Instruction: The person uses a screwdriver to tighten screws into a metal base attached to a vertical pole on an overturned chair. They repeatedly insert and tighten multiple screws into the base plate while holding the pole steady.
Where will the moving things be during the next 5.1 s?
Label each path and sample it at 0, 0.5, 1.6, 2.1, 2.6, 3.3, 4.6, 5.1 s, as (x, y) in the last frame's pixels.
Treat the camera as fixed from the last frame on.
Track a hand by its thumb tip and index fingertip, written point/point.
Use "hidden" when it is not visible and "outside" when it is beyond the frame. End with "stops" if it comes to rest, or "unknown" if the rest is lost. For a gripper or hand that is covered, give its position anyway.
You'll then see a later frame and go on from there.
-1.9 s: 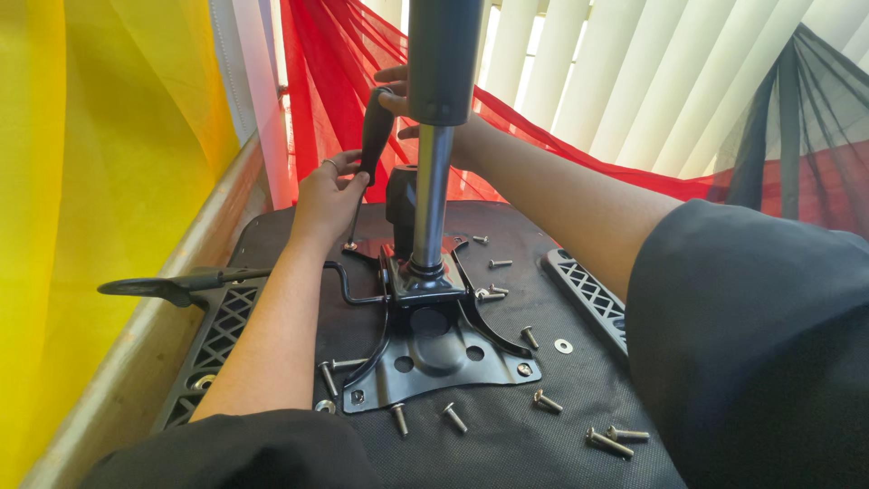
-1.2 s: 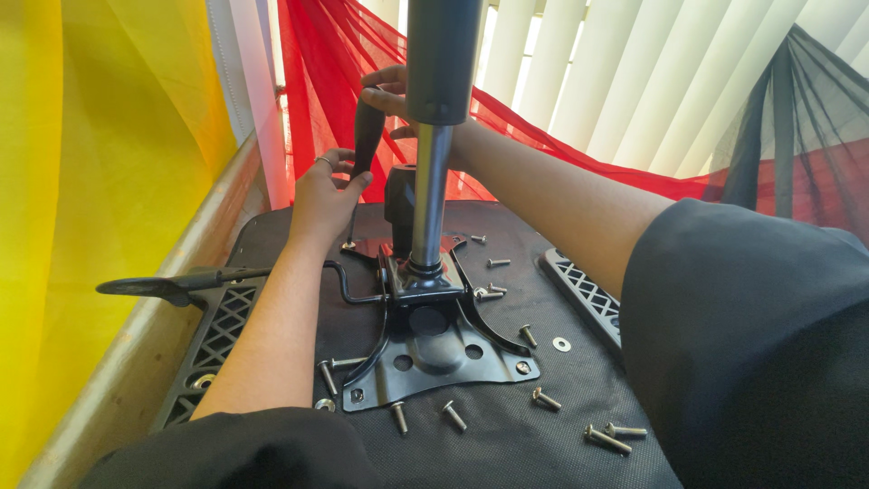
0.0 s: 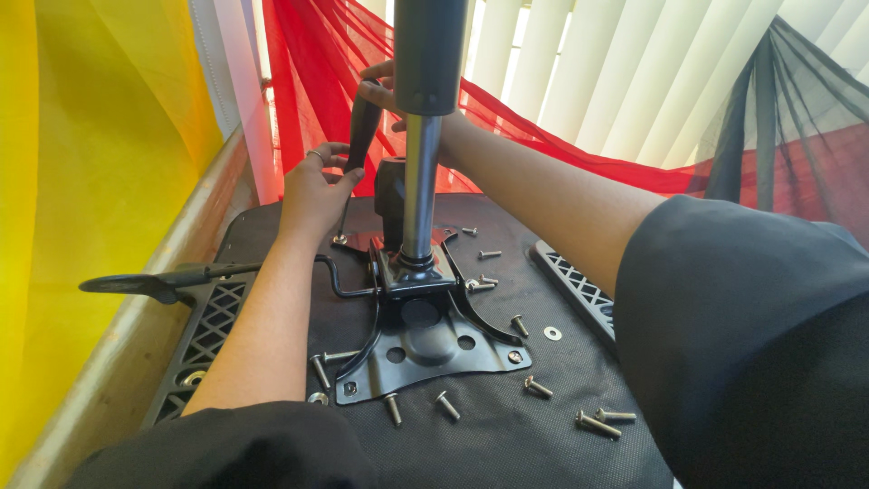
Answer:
black-handled screwdriver: (357, 153) (355, 155) (359, 158) (358, 158) (358, 159) (357, 158) (372, 160) (452, 110)
left hand: (360, 174)/(352, 150) (365, 178)/(353, 151) (365, 177)/(355, 156) (367, 178)/(355, 154) (369, 184)/(356, 156) (371, 183)/(356, 152) (360, 167)/(349, 159) (330, 247)/(334, 227)
right hand: (367, 90)/(368, 77) (364, 98)/(365, 79) (377, 103)/(373, 88) (374, 110)/(367, 84) (372, 105)/(366, 86) (370, 105)/(362, 84) (392, 115)/(395, 110) (500, 53)/(519, 44)

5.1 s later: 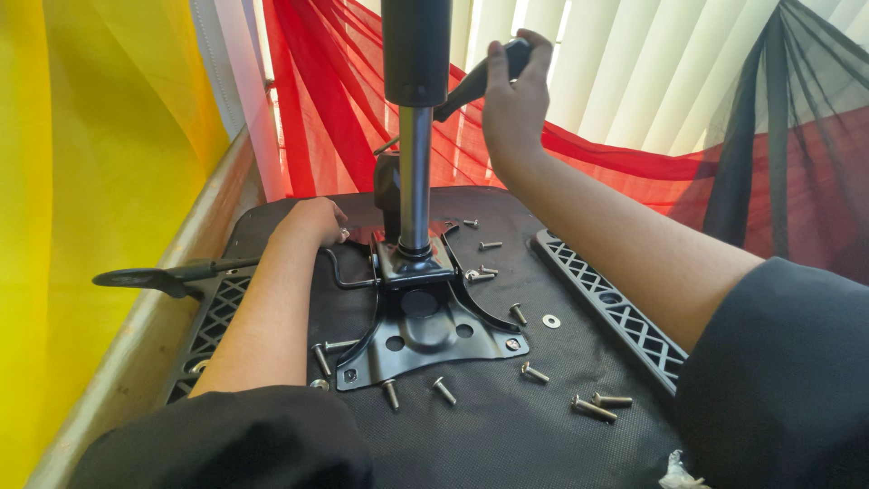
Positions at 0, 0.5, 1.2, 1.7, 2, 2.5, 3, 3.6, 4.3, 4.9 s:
black-handled screwdriver: (452, 103) (546, 154) (565, 208) (555, 214) (542, 210) stops
left hand: (340, 241)/(343, 222) (341, 232)/(335, 226) (335, 241)/(327, 226) (340, 243)/(337, 235) (340, 238)/(335, 229) (331, 230)/(333, 231) (341, 240)/(334, 232) (340, 232)/(328, 230) (340, 244)/(323, 239) (329, 216)/(312, 212)
right hand: (497, 45)/(516, 35) (609, 103)/(623, 99) (621, 152)/(636, 142) (607, 162)/(621, 157) (592, 160)/(602, 154) stops

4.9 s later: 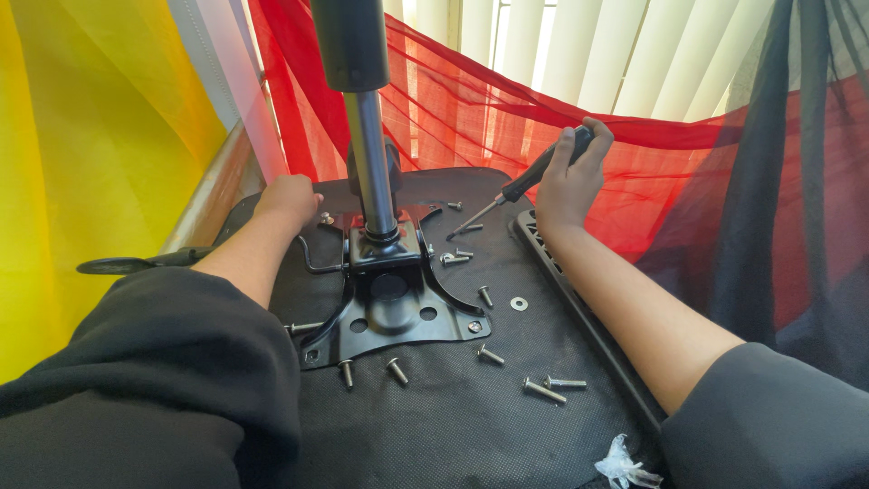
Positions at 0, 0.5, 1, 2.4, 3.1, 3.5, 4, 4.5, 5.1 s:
left hand: (322, 198)/(306, 195) (328, 222)/(323, 215) (328, 209)/(318, 211) (326, 220)/(319, 209) (324, 218)/(322, 211) (329, 215)/(312, 207) (328, 218)/(318, 208) stops

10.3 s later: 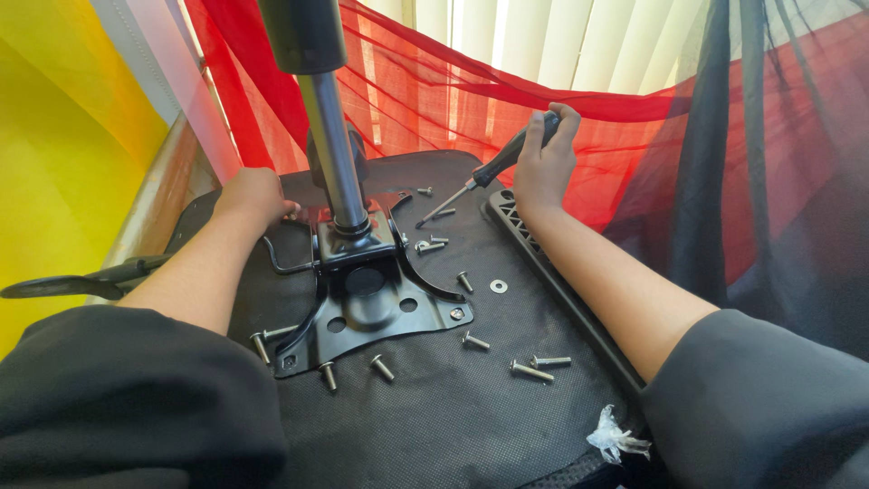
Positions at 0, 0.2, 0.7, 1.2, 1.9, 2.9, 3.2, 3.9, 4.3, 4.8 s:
black-handled screwdriver: (490, 171) (490, 171) (492, 171) (491, 170) (492, 170) (492, 173) (493, 172) (494, 168) (464, 133) (437, 56)
left hand: (292, 212)/(277, 211) (297, 212)/(275, 202) (294, 211)/(275, 197) (298, 220)/(284, 209) (296, 219)/(288, 213) (296, 214)/(289, 209) (302, 222)/(286, 214) (294, 212)/(293, 209) (295, 218)/(290, 215) (296, 214)/(299, 208)
right hand: (539, 115)/(549, 109) (540, 114)/(549, 108) (540, 115)/(551, 109) (539, 114)/(549, 110) (539, 115)/(549, 108) (541, 115)/(551, 111) (542, 115)/(552, 111) (545, 117)/(559, 113) (520, 85)/(540, 79) outside

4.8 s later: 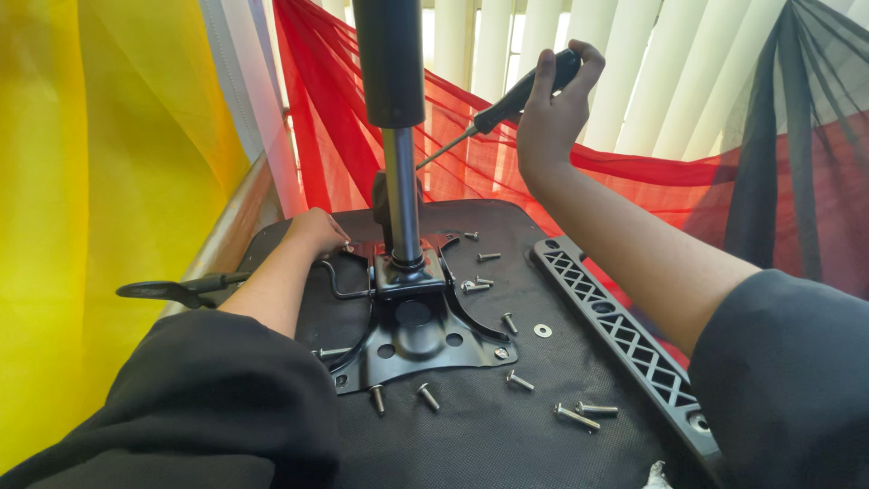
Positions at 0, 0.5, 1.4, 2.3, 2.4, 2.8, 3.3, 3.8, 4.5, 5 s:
black-handled screwdriver: (493, 117) (395, 145) (366, 162) (352, 167) (353, 167) (354, 168) (355, 167) (371, 162) (481, 148) (536, 205)
left hand: (342, 246)/(346, 241) (355, 247)/(356, 236) (364, 248)/(361, 243) (364, 248)/(359, 244) (366, 247)/(358, 247) (359, 247)/(357, 245) (362, 249)/(357, 244) (363, 246)/(353, 245) (351, 243)/(338, 239) (342, 251)/(336, 242)
right hand: (547, 51)/(571, 42) (407, 92)/(407, 79) (359, 104)/(364, 82) (344, 144)/(336, 85) (346, 142)/(346, 79) (340, 136)/(348, 89) (347, 134)/(353, 90) (375, 120)/(384, 84) (519, 119)/(553, 108) (586, 185)/(613, 177)

